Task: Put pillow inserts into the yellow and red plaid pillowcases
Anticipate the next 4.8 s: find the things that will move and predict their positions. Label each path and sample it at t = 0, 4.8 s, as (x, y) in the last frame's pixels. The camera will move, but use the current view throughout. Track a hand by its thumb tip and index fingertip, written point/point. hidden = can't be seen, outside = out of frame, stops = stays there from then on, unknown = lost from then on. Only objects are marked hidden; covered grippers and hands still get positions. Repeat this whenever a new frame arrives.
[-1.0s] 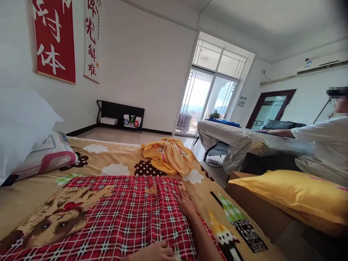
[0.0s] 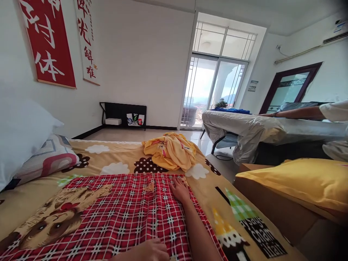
red plaid pillowcase with puppy print: (120, 214) (54, 218)
white pillow insert with pink and grey pattern: (48, 158) (171, 187)
left hand: outside (136, 204)/(148, 172)

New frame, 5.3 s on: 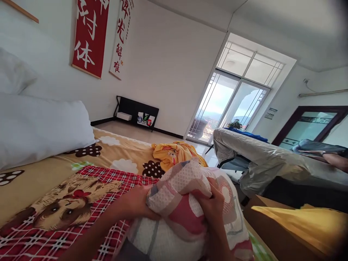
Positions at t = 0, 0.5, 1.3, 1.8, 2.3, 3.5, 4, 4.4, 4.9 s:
red plaid pillowcase with puppy print: (87, 207) (87, 207) (87, 207) (87, 207) (87, 207) (87, 207) (98, 224) (101, 223) (92, 219)
white pillow insert with pink and grey pattern: (188, 214) (192, 210) (200, 198) (210, 200) (195, 197) (200, 197) (220, 208) (240, 217) (200, 221)
left hand: (160, 223)/(163, 200) outside/(150, 244) (153, 183)/(152, 189) (159, 191)/(156, 193) (168, 208)/(169, 213) (171, 211)/(162, 229) (161, 227)/(158, 220) (158, 215)/(156, 220) (149, 210)/(155, 198)
right hand: (190, 186)/(193, 187) (206, 182)/(213, 190) (197, 188)/(194, 184) (182, 192)/(203, 179) (179, 186)/(183, 180) (198, 189)/(207, 170) unknown

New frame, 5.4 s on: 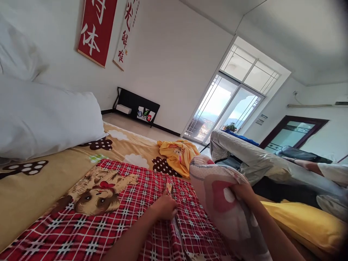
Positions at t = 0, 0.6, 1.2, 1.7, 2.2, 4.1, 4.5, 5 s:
red plaid pillowcase with puppy print: (126, 210) (101, 215) (104, 217) (113, 209) (116, 211) (119, 243) (130, 238) (135, 248)
white pillow insert with pink and grey pattern: (228, 207) (229, 220) (218, 213) (215, 209) (215, 207) hidden (234, 227) (245, 251)
left hand: (176, 210)/(175, 214) (170, 187)/(166, 195) (152, 192)/(154, 188) (161, 177)/(156, 181) (174, 179)/(172, 180) (200, 251)/(194, 250) (212, 257)/(195, 250) outside
right hand: (226, 180)/(222, 181) (186, 203)/(182, 203) (183, 206)/(174, 182) (177, 203)/(168, 187) (176, 199)/(171, 192) unknown

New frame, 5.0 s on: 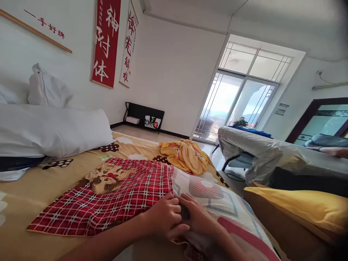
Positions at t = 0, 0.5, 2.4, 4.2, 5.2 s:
red plaid pillowcase with puppy print: (120, 197) (125, 189) (125, 196) (124, 194) (125, 190)
white pillow insert with pink and grey pattern: (209, 210) (200, 207) (209, 205) (199, 210) (201, 223)
left hand: (188, 232)/(176, 226) (171, 186)/(176, 180) (176, 248)/(172, 239) (177, 191)/(171, 181) (196, 160)/(193, 162)
right hand: (175, 221)/(173, 208) (182, 179)/(184, 179) (196, 212)/(185, 208) (198, 192)/(190, 182) (189, 178)/(190, 185)

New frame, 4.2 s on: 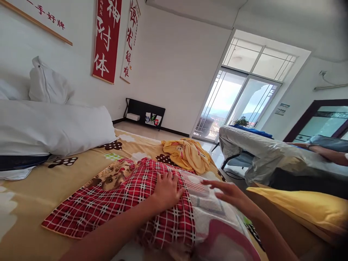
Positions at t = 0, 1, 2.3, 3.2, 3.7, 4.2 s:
red plaid pillowcase with puppy print: (133, 196) (134, 192) (125, 198) (129, 197) (129, 202) (132, 196)
white pillow insert with pink and grey pattern: (209, 214) (212, 226) (197, 204) (196, 206) (196, 207) (196, 203)
left hand: (186, 194)/(178, 183) (205, 164)/(201, 165) (174, 227)/(171, 222) (197, 220)/(198, 218) (185, 251)/(180, 245) (188, 220)/(183, 222)
right hand: (209, 196)/(199, 185) (199, 182)/(199, 188) (197, 219)/(195, 199) unknown

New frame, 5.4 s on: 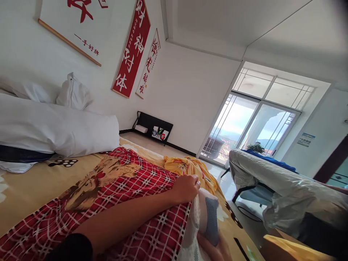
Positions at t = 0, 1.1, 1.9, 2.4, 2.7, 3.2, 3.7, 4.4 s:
red plaid pillowcase with puppy print: (120, 192) (164, 167) (156, 173) (157, 177) (155, 168) (155, 169) (156, 167) (153, 170)
white pillow insert with pink and grey pattern: (201, 221) (167, 199) (145, 218) (143, 217) (151, 202) (150, 212) (150, 212) (156, 212)
left hand: (198, 182)/(196, 187) (146, 185)/(143, 187) (130, 186)/(128, 189) (131, 181)/(135, 180) (128, 182)/(129, 185) (134, 176)/(137, 170) (154, 181)/(154, 183) (157, 188)/(156, 192)
right hand: (198, 230)/(196, 226) (194, 219)/(199, 212) unknown

